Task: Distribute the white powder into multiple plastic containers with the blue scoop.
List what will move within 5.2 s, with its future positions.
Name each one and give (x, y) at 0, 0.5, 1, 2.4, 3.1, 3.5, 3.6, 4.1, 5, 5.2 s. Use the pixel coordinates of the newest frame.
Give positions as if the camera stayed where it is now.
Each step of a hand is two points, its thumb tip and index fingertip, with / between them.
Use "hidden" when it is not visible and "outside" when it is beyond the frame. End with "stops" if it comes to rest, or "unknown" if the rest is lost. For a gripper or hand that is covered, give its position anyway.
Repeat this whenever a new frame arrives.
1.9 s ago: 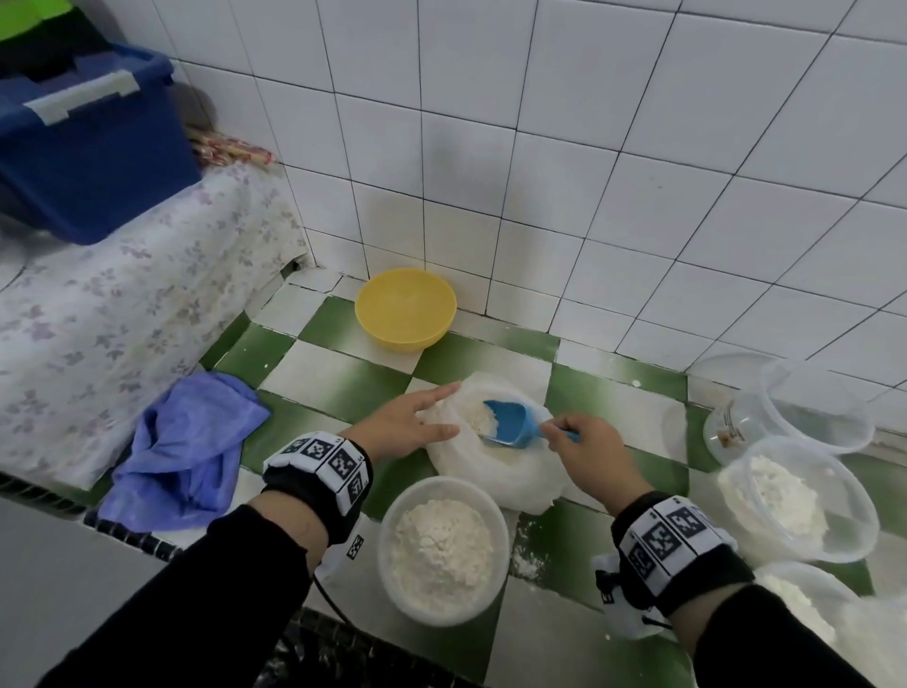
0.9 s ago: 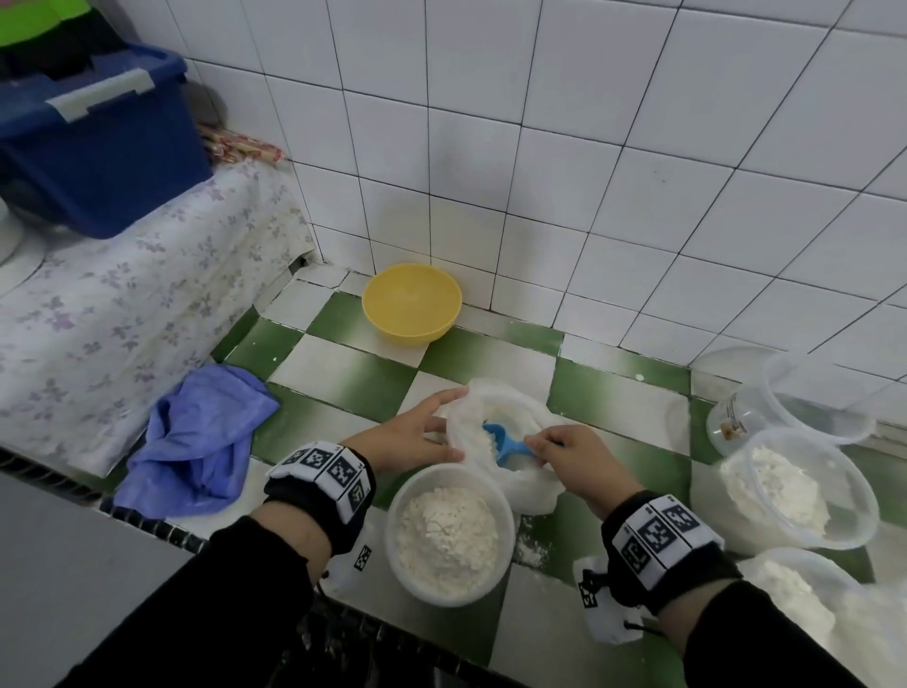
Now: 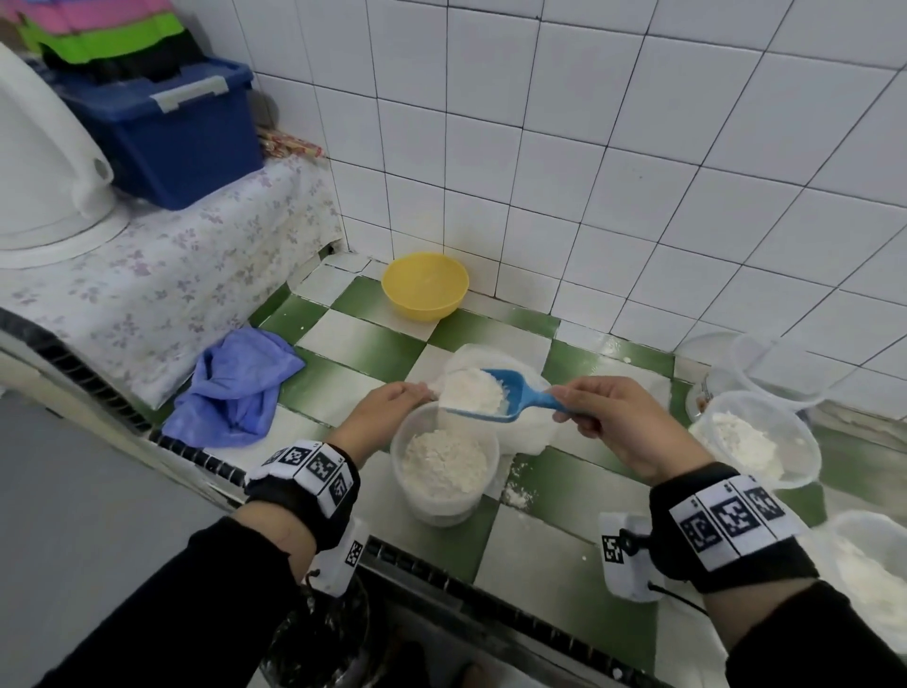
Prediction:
blue plastic scoop: (510, 396) (468, 446) (524, 373) (513, 394) (506, 397) (502, 395) (499, 395) (502, 392) (473, 434) (464, 438)
left hand: (426, 384)/(433, 399) (405, 392)/(431, 415) (415, 382)/(427, 392) (458, 401)/(478, 351) (456, 408)/(462, 357) (452, 405)/(476, 358) (449, 406)/(474, 368) (452, 398)/(463, 360) (409, 413)/(422, 420) (408, 412)/(420, 412)
right hand: (555, 393)/(543, 401) (517, 450)/(495, 437) (572, 377)/(557, 386) (532, 384)/(534, 402) (523, 401)/(522, 410) (519, 398)/(515, 408) (515, 398)/(512, 407) (524, 397)/(520, 406) (509, 451)/(499, 443) (516, 462)/(499, 450)

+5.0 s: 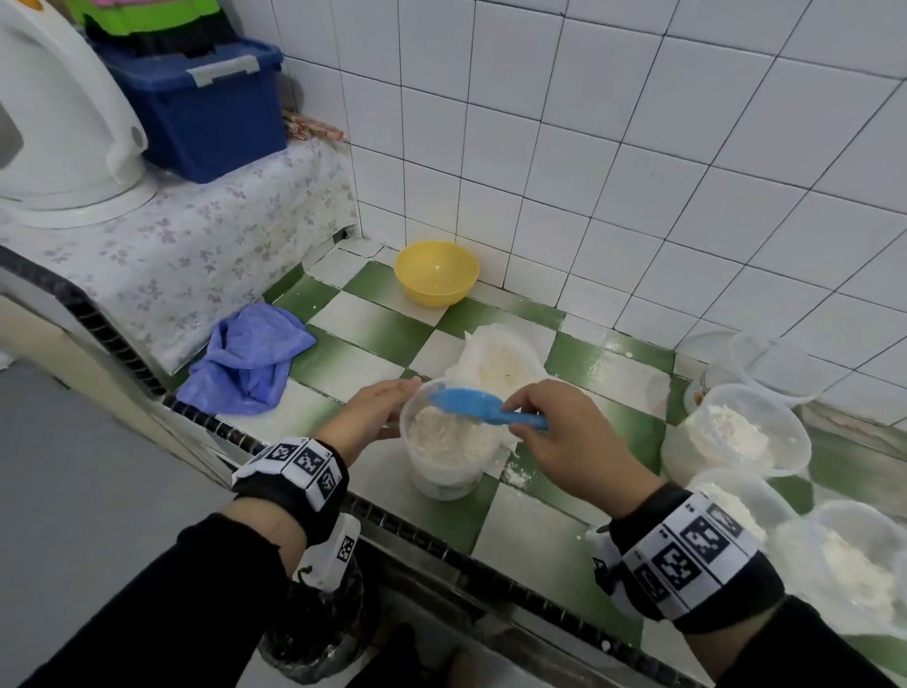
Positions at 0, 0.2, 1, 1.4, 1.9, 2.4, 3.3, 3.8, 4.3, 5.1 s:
blue plastic scoop: (479, 406) (471, 409) (510, 379) (502, 383) (508, 393) stops
clear plastic container: (449, 441) (450, 443) (451, 436) (451, 436) (449, 440) (478, 438) outside (854, 452) (841, 449) (844, 450)
clear plastic container: (757, 370) (757, 370) (757, 370) (757, 370) (757, 370) (757, 370) (757, 370) (757, 370) (757, 370) (721, 328)
left hand: (418, 387)/(430, 394) (417, 386)/(427, 388) (417, 386)/(429, 388) (420, 384)/(426, 384) (416, 388)/(429, 390) (448, 371)/(464, 369) (822, 330)/(826, 330) (742, 352)/(727, 337) (743, 357)/(738, 340) (698, 309)/(687, 287)
right hand: (513, 423)/(504, 415) (520, 434)/(504, 422) (538, 387)/(530, 395) (516, 396)/(523, 398) (509, 411)/(509, 404) (538, 428)/(523, 394) outside outside/(900, 439) outside/(882, 430) (883, 350)/(892, 315)

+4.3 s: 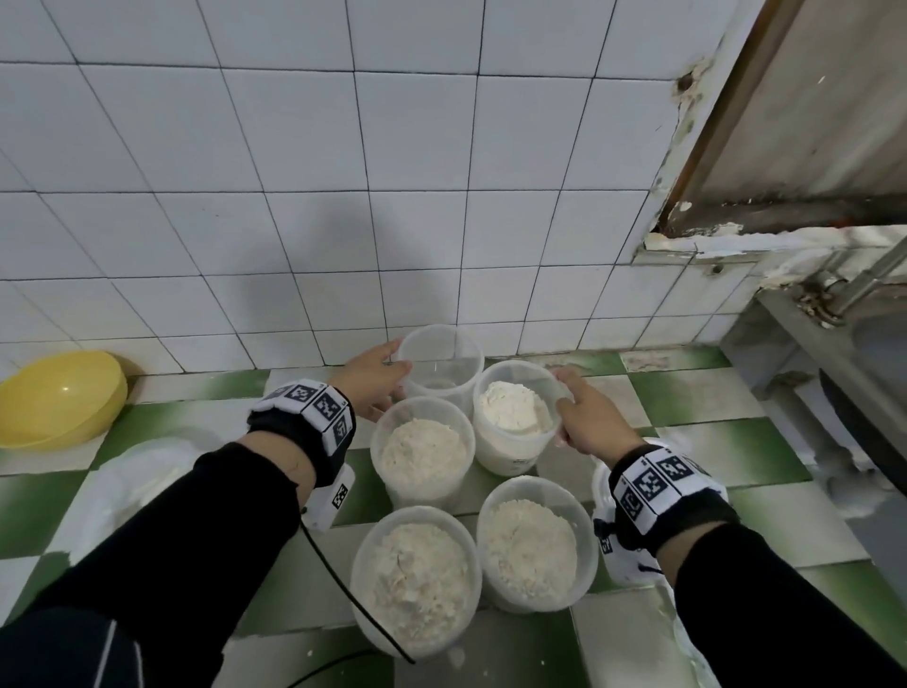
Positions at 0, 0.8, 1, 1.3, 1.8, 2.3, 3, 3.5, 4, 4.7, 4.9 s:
blue plastic scoop: (195, 518) (195, 518) (195, 518) (195, 518) (195, 518) (195, 518) (195, 518) (189, 472) (203, 481) (201, 478) (190, 479)
plastic bag of white powder: (130, 489) (130, 489) (130, 489) (130, 489) (130, 489) (130, 489) (139, 509) (117, 502) (139, 498) (136, 507) (119, 512)
clear plastic container: (439, 365) (354, 359) (265, 380) (91, 504) outside (30, 686) (43, 683) stops
left hand: (410, 364)/(411, 343) (301, 360)/(300, 330) (198, 388)/(203, 343) outside/(23, 441) outside outside (102, 502)/(102, 468) (29, 552)/(53, 504) (45, 470)/(54, 437) (24, 490)/(66, 488) (43, 502)/(81, 499)
right hand: (563, 405)/(542, 379) (437, 354)/(449, 305) (310, 385)/(345, 326) (138, 489)/(133, 425) (41, 658)/outside (71, 652)/outside (206, 534)/(216, 512) (218, 439)/(225, 419) (247, 459)/(248, 417) (237, 457)/(249, 456) (216, 475)/(209, 479)

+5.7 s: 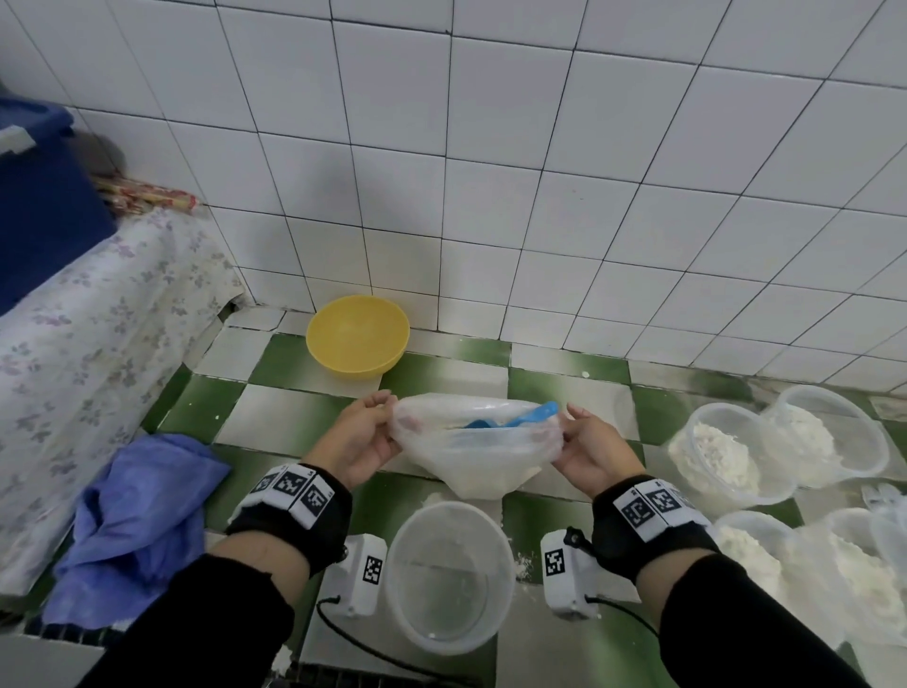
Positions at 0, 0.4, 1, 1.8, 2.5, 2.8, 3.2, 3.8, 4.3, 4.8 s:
blue plastic scoop: (506, 421) (497, 433) (498, 431) (504, 442) (495, 439) (493, 440) (497, 429) (495, 453) (494, 470) (489, 458)
plastic bag of white powder: (475, 443) (472, 445) (471, 447) (466, 456) (464, 453) (462, 457) (465, 444) (463, 462) (458, 472) (461, 464)
left hand: (394, 415)/(400, 404) (397, 416)/(398, 390) (401, 415)/(403, 409) (406, 431)/(427, 431) (403, 428)/(413, 400) (400, 443)/(386, 441) (382, 434)/(394, 425) (391, 432)/(388, 431) (407, 463)/(428, 451) (402, 444)/(426, 432)
right hand: (554, 432)/(560, 408) (558, 432)/(563, 397) (550, 431)/(553, 393) (547, 441)/(516, 439) (534, 440)/(527, 419) (535, 450)/(536, 442) (549, 451)/(549, 424) (540, 445)/(528, 428) (529, 474)/(520, 470) (536, 454)/(537, 427)

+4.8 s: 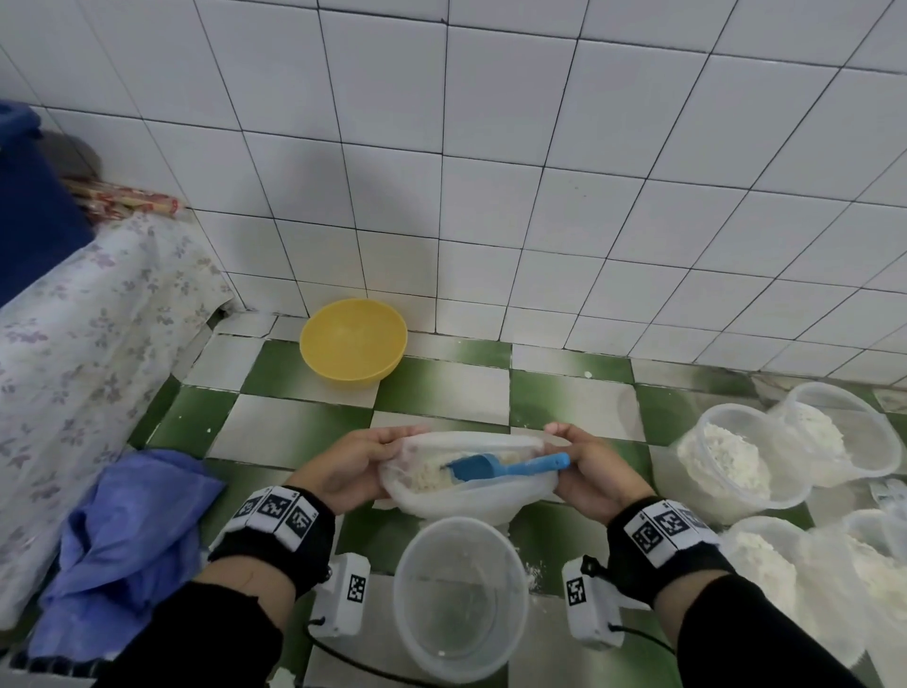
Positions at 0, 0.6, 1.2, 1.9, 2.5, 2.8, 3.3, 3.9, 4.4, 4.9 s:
blue plastic scoop: (495, 467) (499, 468) (504, 467) (501, 481) (500, 487) (495, 489) (503, 490) (518, 527) (484, 600) (498, 525)
plastic bag of white powder: (468, 475) (468, 480) (472, 485) (471, 497) (476, 502) (478, 505) (477, 516) (500, 525) (482, 525) (482, 525)
left hand: (404, 455)/(429, 441) (406, 453)/(409, 459) (389, 476)/(391, 460) (410, 482)/(408, 454) (428, 501)/(425, 452) (444, 517)/(433, 459) (423, 515)/(409, 465) (420, 537)/(386, 489) (414, 543)/(384, 502) (416, 535)/(384, 496)
right hand: (543, 461)/(543, 433) (537, 452)/(532, 459) (547, 475)/(530, 452) (544, 444)/(558, 461) (531, 488)/(534, 492) (528, 496)/(519, 493) (553, 505)/(541, 506) (578, 502)/(572, 523) (532, 552)/(515, 560) (570, 496)/(553, 508)

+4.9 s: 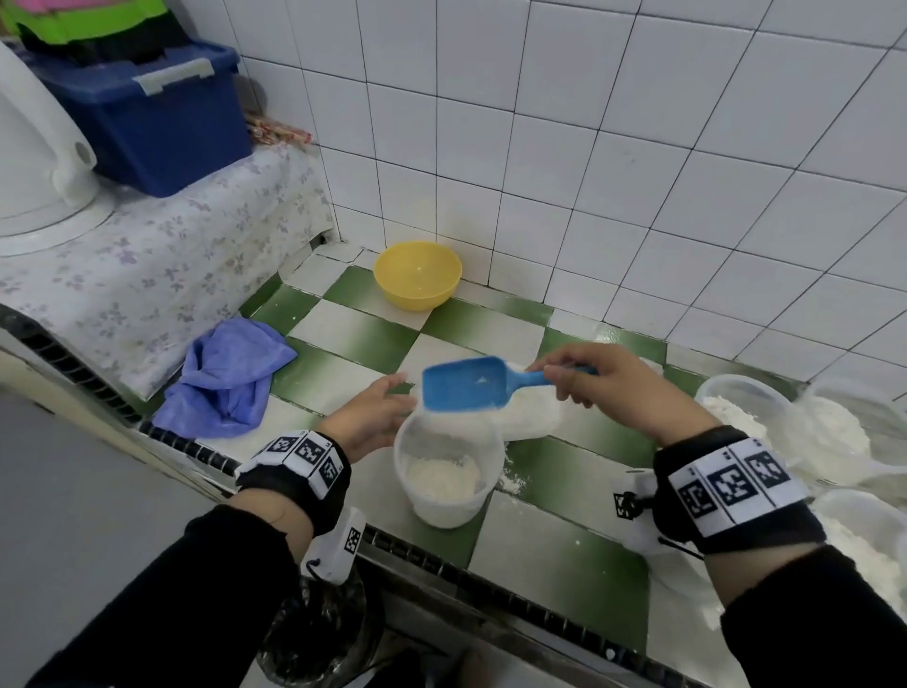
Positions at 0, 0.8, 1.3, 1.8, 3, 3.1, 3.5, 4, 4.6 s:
blue plastic scoop: (479, 383) (518, 387) (501, 398) (497, 401) (494, 414) (486, 423) (460, 438) (489, 378) (518, 376)
plastic bag of white powder: (507, 409) (486, 391) (482, 387) (482, 384) (482, 392) stops
left hand: (421, 408)/(405, 383) (438, 400)/(424, 380) (441, 391)/(442, 357) (446, 397)/(458, 364) (432, 413)/(425, 378) (429, 414)/(424, 378) (424, 411)/(423, 377) (413, 395)/(414, 370) (438, 377)/(437, 352)
right hand: (543, 375)/(526, 380) (550, 378)/(537, 382) (525, 394)/(523, 404) (516, 402)/(513, 404) (533, 409)/(528, 412) (522, 417)/(519, 419) (515, 432)/(498, 428) (548, 375)/(532, 377) (553, 384)/(547, 389)

